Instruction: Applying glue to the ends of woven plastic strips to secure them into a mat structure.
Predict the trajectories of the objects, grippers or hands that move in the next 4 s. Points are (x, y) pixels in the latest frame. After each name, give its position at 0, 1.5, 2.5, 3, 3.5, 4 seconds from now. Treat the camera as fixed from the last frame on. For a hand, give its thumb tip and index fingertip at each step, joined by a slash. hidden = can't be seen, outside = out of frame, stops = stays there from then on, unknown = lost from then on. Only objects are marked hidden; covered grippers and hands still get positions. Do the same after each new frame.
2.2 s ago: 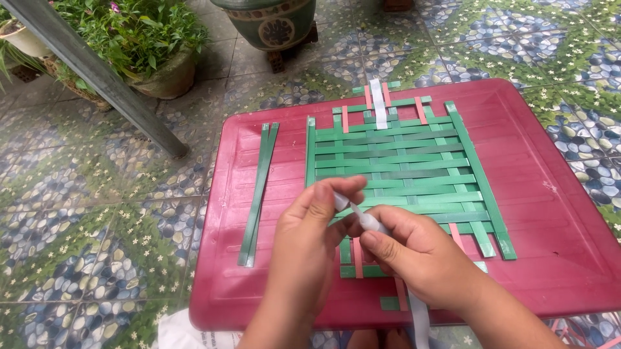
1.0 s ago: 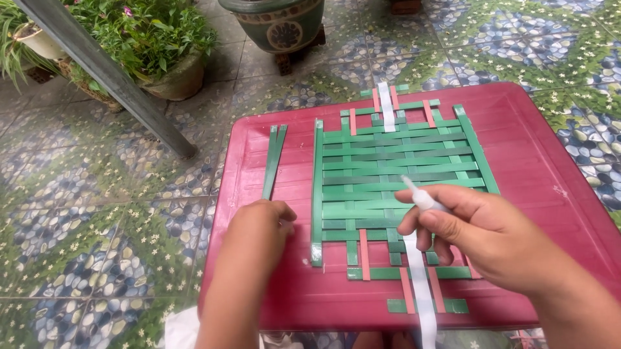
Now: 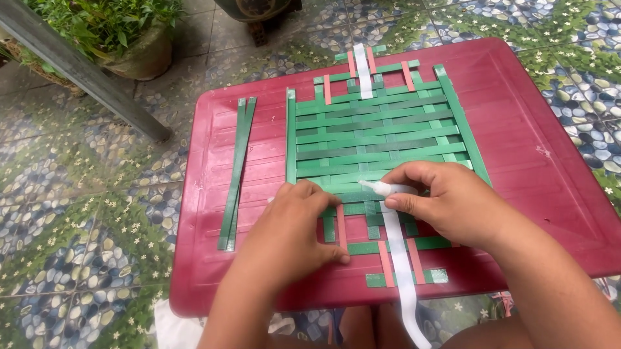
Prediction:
small white glue bottle: (390, 189) (381, 198) stops
left hand: (350, 263)/(339, 203) (343, 252)/(330, 213) stops
right hand: (389, 200)/(383, 190) (382, 206)/(376, 199) (378, 209)/(371, 199) stops

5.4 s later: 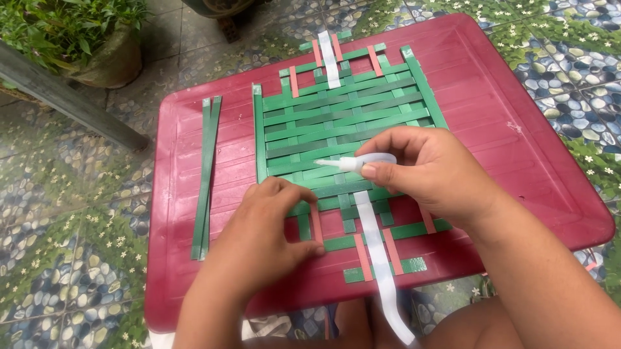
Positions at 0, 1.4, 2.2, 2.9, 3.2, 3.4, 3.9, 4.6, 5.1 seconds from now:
left hand: (323, 250)/(314, 206) (319, 236)/(314, 212) (314, 228)/(310, 211) (320, 230)/(310, 223) (316, 228)/(311, 219) (311, 229)/(312, 221) (315, 229)/(314, 223) (317, 228)/(315, 218) (230, 217)/(233, 197)
right hand: (363, 169)/(358, 158) (361, 170)/(356, 160) (366, 165)/(359, 157) (366, 167)/(357, 157) (368, 164)/(360, 152) (370, 162)/(360, 152) (372, 161)/(362, 150) (376, 159)/(364, 147) (374, 165)/(362, 152)

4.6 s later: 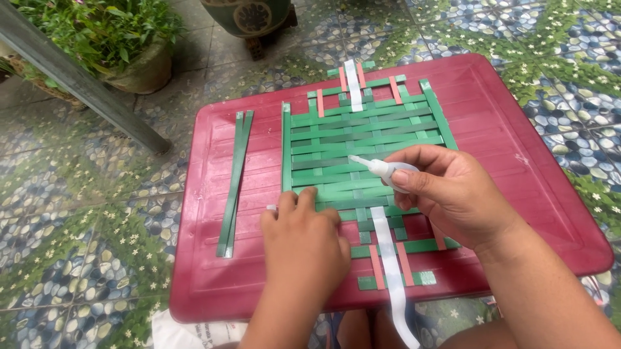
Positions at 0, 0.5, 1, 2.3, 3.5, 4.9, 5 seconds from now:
small white glue bottle: (390, 171) (386, 173) (383, 175) (364, 204) (246, 190) stops
translucent pointed glue cap: (271, 207) (271, 207) hidden (327, 200) (233, 180) stops
left hand: (335, 234)/(333, 226) (260, 216)/(262, 200) (271, 219)/(278, 217) (340, 209)/(340, 193) (248, 196)/(238, 174) (256, 203)/(252, 205) (255, 203)/(251, 206)
right hand: (395, 175)/(385, 164) (393, 180)/(382, 168) (392, 182)/(383, 169) (365, 209)/(361, 199) (380, 172)/(368, 168) (358, 220)/(342, 208) (358, 220)/(341, 207)

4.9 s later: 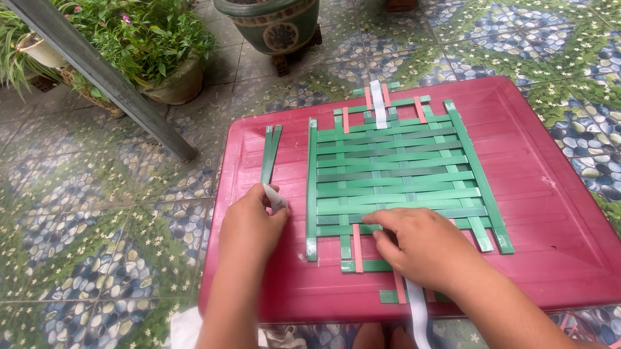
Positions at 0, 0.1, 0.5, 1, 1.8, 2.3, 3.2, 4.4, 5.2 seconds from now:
small white glue bottle: (277, 201) (276, 201) (276, 200) (275, 199) (273, 201) (271, 200) (278, 181) (276, 186) (276, 186)
translucent pointed glue cap: (268, 190) (267, 189) (265, 187) (269, 193) (265, 192) (262, 189) (269, 171) (265, 174) (265, 174)
left hand: (284, 212)/(280, 213) (283, 212)/(280, 214) (284, 212)/(279, 212) (276, 210)/(277, 212) (276, 213)/(279, 212) (275, 212)/(275, 213) (278, 192)/(281, 192) (298, 224)/(296, 237) (320, 214)/(305, 203)
right hand: (381, 234)/(365, 221) (381, 233)/(365, 220) (380, 241)/(360, 227) (375, 247)/(358, 229) (377, 245)/(359, 230) (376, 245)/(360, 230) (378, 244)/(362, 229) (367, 249)/(371, 249) (478, 181)/(491, 163)

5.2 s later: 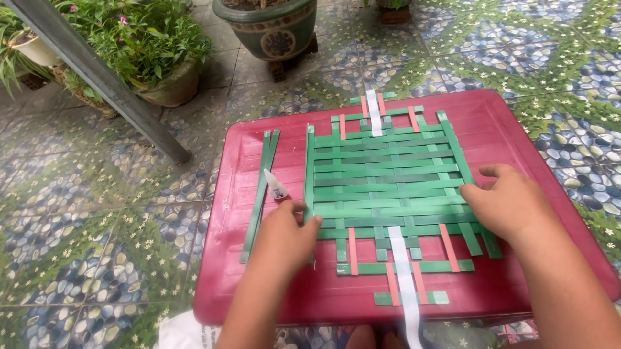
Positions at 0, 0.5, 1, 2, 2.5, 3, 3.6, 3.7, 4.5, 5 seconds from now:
small white glue bottle: (278, 190) (278, 190) (278, 190) (278, 190) (278, 190) (277, 160) (245, 143) stops
translucent pointed glue cap: (269, 176) (269, 176) (269, 176) (269, 176) (269, 176) (277, 147) (236, 130) stops
green woven plastic strip mat: (387, 180) (404, 183) (453, 198) (395, 230) stops
left hand: (318, 217)/(303, 206) (320, 214)/(314, 212) (320, 210)/(322, 226) (219, 338)/(234, 325) (247, 214)/(241, 204) (278, 178)/(276, 181) (249, 150)/(249, 153) (250, 148)/(248, 153) (240, 214)/(236, 204) (252, 300)/(275, 311)
right hand: (469, 187)/(481, 171) (487, 175)/(479, 181) (565, 224)/(537, 229) (552, 319)/(531, 299) (580, 219)/(572, 204) (561, 174)/(551, 161) (549, 163)/(540, 151) (551, 163)/(543, 151) (563, 166)/(564, 158) (550, 163)/(544, 182)

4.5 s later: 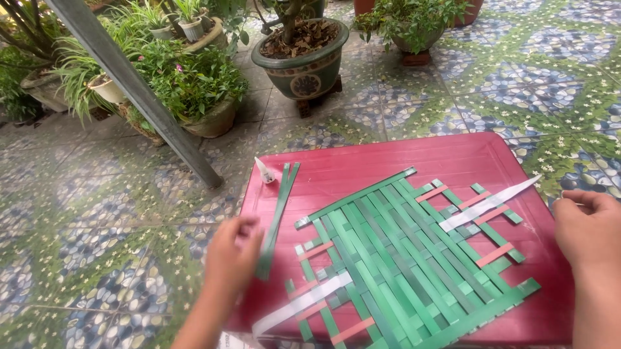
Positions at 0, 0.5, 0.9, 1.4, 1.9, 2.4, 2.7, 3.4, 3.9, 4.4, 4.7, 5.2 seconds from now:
small white glue bottle: (267, 175) (267, 175) (267, 175) (267, 175) (267, 175) (267, 175) (267, 175) (267, 175) (261, 179) (257, 181) (254, 194) (257, 196)
translucent pointed glue cap: (259, 164) (259, 164) (259, 164) (259, 164) (259, 164) (259, 164) (259, 164) (259, 164) (255, 168) (251, 172) (246, 185) (250, 186)
green woven plastic strip mat: (400, 258) (400, 258) (397, 251) (397, 255) (395, 255) (396, 261) (397, 260) (388, 253) stops
left hand: (260, 231)/(257, 223) (264, 309)/(285, 322) (266, 312)/(285, 328) (260, 311)/(274, 334) (253, 314)/(269, 335) (264, 271)/(265, 286) (322, 233)/(318, 247) (260, 181)/(255, 194) (267, 160)/(247, 157) (265, 184)/(262, 184) (262, 198)/(257, 198) (269, 202)/(262, 197)
right hand: (562, 203)/(564, 196) (556, 200)/(554, 218) (535, 194)/(570, 221) (517, 183)/(538, 192) (518, 183)/(522, 186) (523, 170)/(522, 177) (493, 172)/(493, 174) (513, 178)/(513, 182) stops

